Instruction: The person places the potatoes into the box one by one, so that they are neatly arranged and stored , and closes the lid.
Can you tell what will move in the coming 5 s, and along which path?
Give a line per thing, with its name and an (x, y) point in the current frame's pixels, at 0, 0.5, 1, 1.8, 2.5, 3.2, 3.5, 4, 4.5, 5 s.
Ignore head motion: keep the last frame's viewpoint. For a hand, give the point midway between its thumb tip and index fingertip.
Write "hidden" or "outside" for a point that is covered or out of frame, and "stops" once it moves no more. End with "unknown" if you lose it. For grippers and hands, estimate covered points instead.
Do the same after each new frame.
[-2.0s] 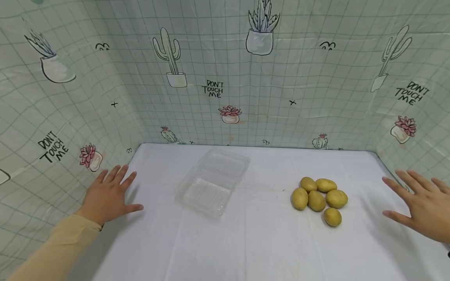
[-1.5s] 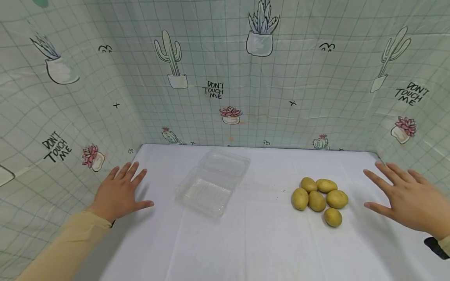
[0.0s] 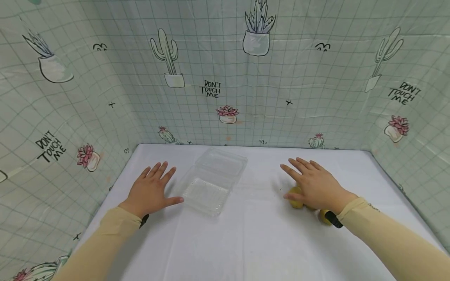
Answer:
clear plastic clamshell box: (212, 183) (212, 183) (212, 183) (213, 183) (222, 186) (243, 188) (248, 189) (252, 190) stops
left hand: (181, 183) (189, 183) (192, 183) (194, 188) (203, 194) (225, 199) (230, 200) (235, 200) stops
right hand: (283, 179) (251, 185) (231, 191) (228, 190) (240, 192) (267, 192) (275, 194) (278, 195) stops

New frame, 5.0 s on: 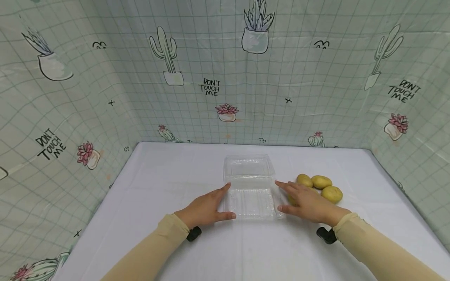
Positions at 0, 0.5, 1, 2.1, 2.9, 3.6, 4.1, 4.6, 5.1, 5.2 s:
small round yellow potato: (327, 212) (327, 212) (327, 212) (327, 212) (327, 211) (325, 211) (325, 213) (324, 214) (319, 206) (314, 201)

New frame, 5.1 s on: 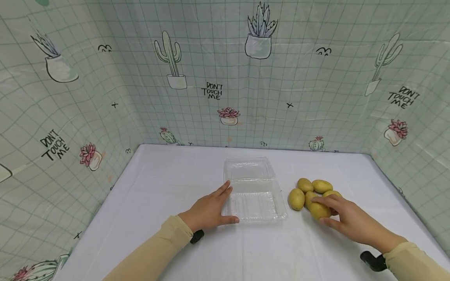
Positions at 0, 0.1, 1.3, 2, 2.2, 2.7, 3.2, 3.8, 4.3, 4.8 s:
small round yellow potato: (320, 210) (315, 205) (254, 204) (254, 205) (251, 203) (244, 201) (241, 199) stops
right hand: (316, 210) (311, 206) (252, 202) (254, 201) (251, 200) (246, 199) (244, 197) (241, 196) (244, 196) (245, 198)

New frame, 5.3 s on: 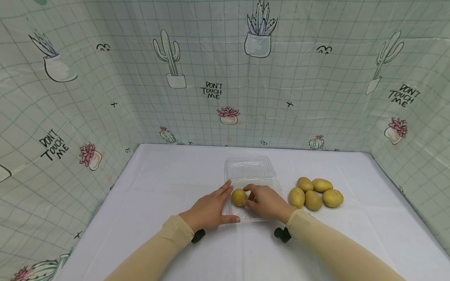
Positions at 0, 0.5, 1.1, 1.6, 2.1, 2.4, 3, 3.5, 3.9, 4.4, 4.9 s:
right hand: (245, 196) (257, 192) (299, 197) (316, 199) (314, 198) (313, 198) (310, 198) stops

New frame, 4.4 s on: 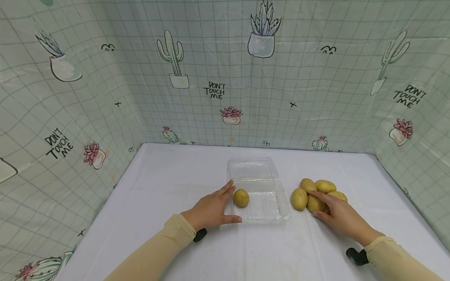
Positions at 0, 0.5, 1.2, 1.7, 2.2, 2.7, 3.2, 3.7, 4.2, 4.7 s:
oval yellow potato: (316, 204) (316, 204) (316, 204) (319, 203) (313, 194) (291, 190) (270, 192) (261, 197) (259, 200) (258, 199)
right hand: (312, 201) (312, 201) (312, 201) (315, 201) (309, 193) (289, 190) (267, 191) (258, 195) stops

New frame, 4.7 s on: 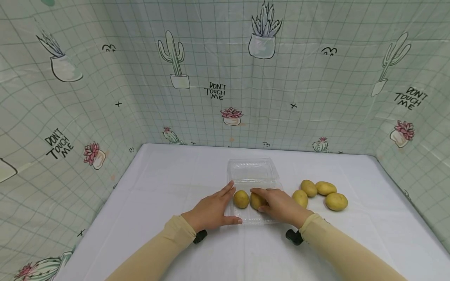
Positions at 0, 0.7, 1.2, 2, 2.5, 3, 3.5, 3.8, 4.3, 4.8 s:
right hand: (256, 199) (256, 198) (256, 198) (255, 198) (255, 198) (255, 198) (255, 198) (255, 198) (269, 189) (299, 190)

